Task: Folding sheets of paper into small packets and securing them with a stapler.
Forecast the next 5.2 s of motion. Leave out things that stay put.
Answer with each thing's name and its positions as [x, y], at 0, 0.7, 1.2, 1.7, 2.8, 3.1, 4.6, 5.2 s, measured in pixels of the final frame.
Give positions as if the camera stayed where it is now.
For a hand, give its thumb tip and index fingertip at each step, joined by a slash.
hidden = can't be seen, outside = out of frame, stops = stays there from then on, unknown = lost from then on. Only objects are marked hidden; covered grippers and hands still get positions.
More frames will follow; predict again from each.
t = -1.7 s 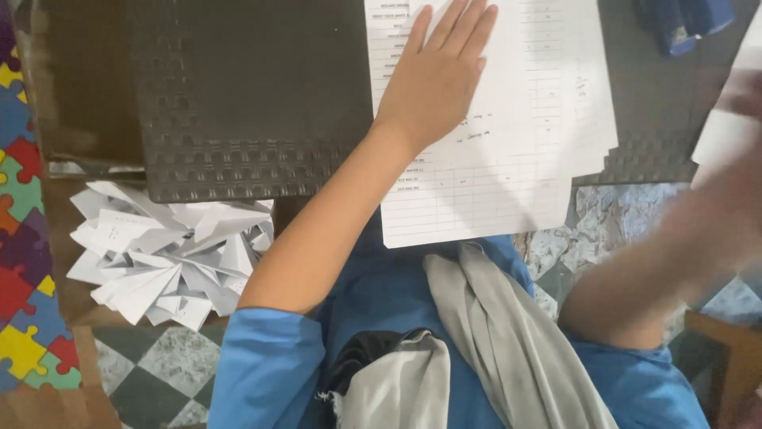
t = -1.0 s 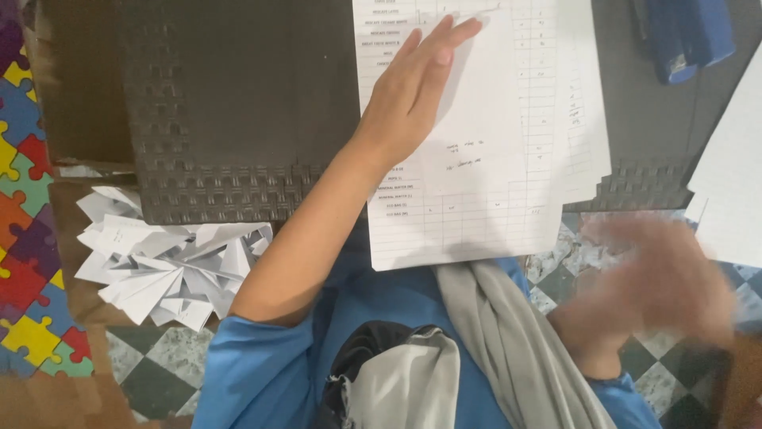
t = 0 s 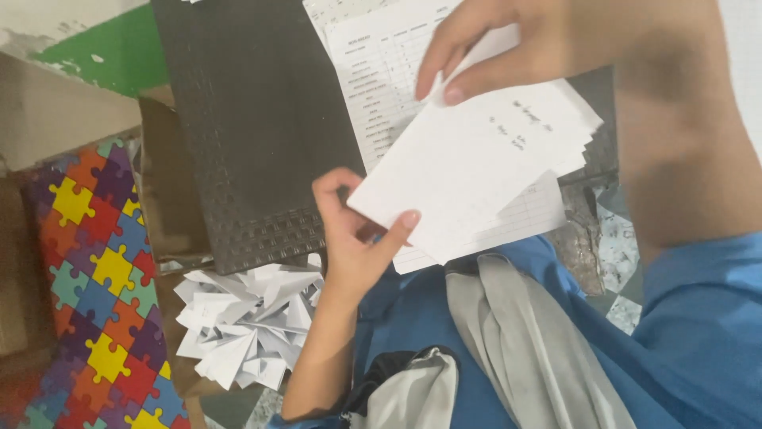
white paper with handwritten note: [462, 161] [465, 186] [478, 175] [504, 161] [456, 113] [451, 109] [492, 129] [497, 116]
left hand: [414, 215]/[358, 189] [422, 257]/[362, 248] [435, 245]/[377, 235] [460, 230]/[401, 218] [395, 150]/[400, 127] [399, 146]/[401, 118] [447, 149]/[438, 113] [455, 148]/[430, 100]
right hand: [447, 96]/[427, 96] [407, 152]/[386, 161] [429, 140]/[406, 151] [458, 119]/[439, 132] [501, 98]/[501, 83] [478, 122]/[480, 70] [508, 47]/[513, 42] [461, 140]/[455, 140]

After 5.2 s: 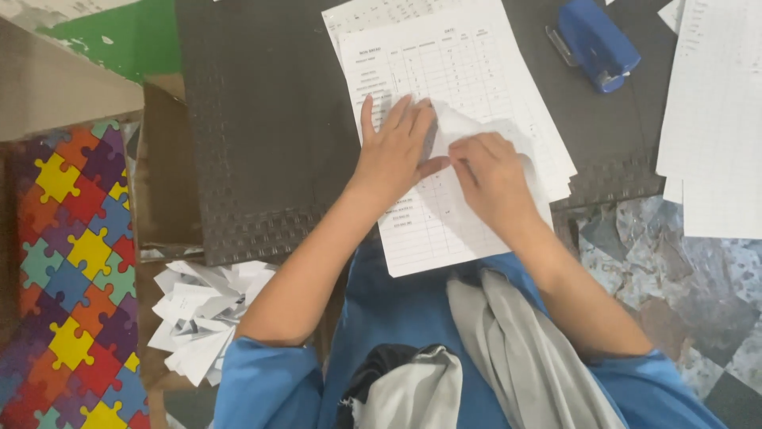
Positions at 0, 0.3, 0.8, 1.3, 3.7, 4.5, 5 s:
white paper with handwritten note: [491, 143] [494, 149] [495, 159] [495, 162] [484, 158] [479, 164] [464, 161]
right hand: [456, 161]/[450, 161] [458, 162]/[454, 164] [452, 173]/[449, 174] [452, 176]/[447, 175] [463, 198]/[494, 151] [492, 156]/[499, 129] [475, 158]/[479, 143]

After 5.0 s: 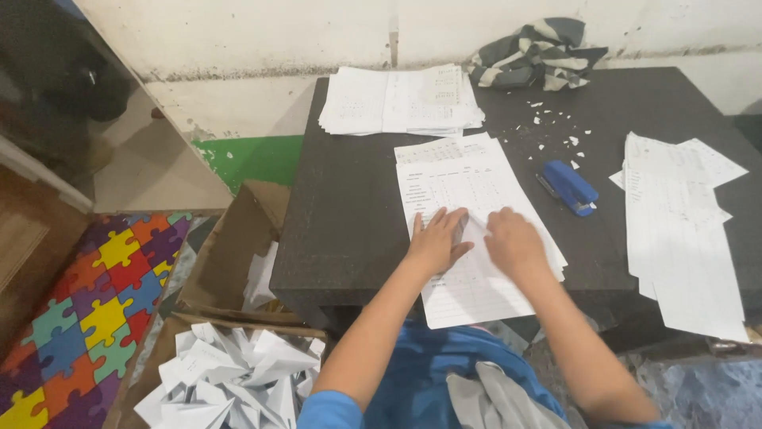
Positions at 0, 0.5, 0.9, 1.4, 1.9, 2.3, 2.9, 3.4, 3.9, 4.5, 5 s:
left hand: [471, 244]/[465, 211] [467, 242]/[466, 213] [466, 212]/[462, 210] [456, 208]/[457, 199] [457, 209]/[452, 187] [460, 205]/[438, 177] [456, 205]/[443, 172] [524, 194]/[520, 173] [519, 191]/[518, 177] [488, 205]/[499, 185] [471, 209]/[480, 208]
right hand: [490, 238]/[493, 230] [483, 271]/[474, 249] [482, 269]/[474, 251] [485, 269]/[474, 251] [495, 270]/[475, 252] [494, 264]/[482, 244] [499, 270]/[475, 249] [498, 270]/[476, 245] [472, 311]/[496, 254] [469, 308]/[494, 257] [481, 285]/[492, 269]

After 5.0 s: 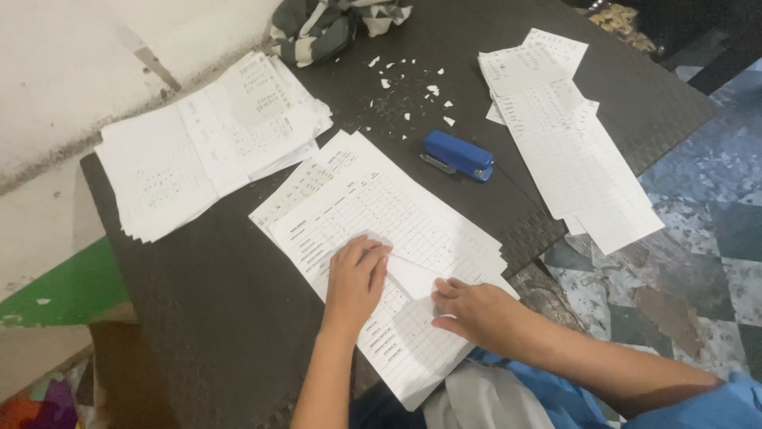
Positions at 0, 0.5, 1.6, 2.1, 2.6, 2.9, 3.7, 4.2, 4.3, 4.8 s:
white paper with handwritten note: [416, 276] [409, 284] [206, 333] stops
white sheet with printed table: [399, 244] [399, 244] [393, 282] [404, 295] [385, 265] [357, 269] [352, 261] stops
left hand: [383, 262]/[391, 253] [365, 260]/[367, 241] [354, 361]/[342, 329] [395, 417]/[399, 384] [350, 361]/[332, 342] [323, 334]/[300, 316] [325, 330]/[312, 316] stops
right hand: [437, 327]/[436, 296] [456, 318]/[437, 297] [503, 340]/[467, 296] [529, 351]/[478, 313] [457, 256]/[467, 248] [408, 234]/[410, 202] [408, 216]/[401, 206] [403, 216]/[397, 205] [405, 220]/[395, 208] [408, 221]/[390, 207]

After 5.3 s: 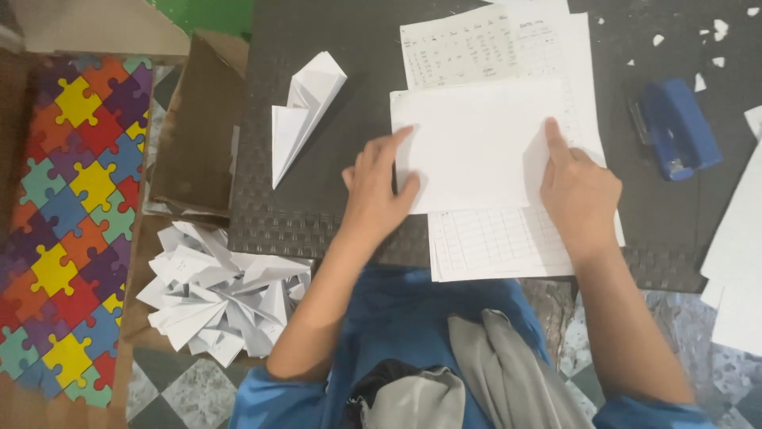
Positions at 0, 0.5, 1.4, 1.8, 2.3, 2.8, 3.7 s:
left hand: [413, 180]/[413, 134] [411, 148]/[412, 110] [407, 139]/[408, 107] [406, 138]/[406, 104] [403, 134]/[400, 101] [407, 125]/[407, 85] [480, 129]/[485, 92]
right hand: [559, 159]/[551, 127] [556, 163]/[554, 129] [567, 156]/[557, 128] [565, 157]/[558, 126] [582, 158]/[562, 122] [580, 159]/[563, 126] [500, 194]/[529, 155]

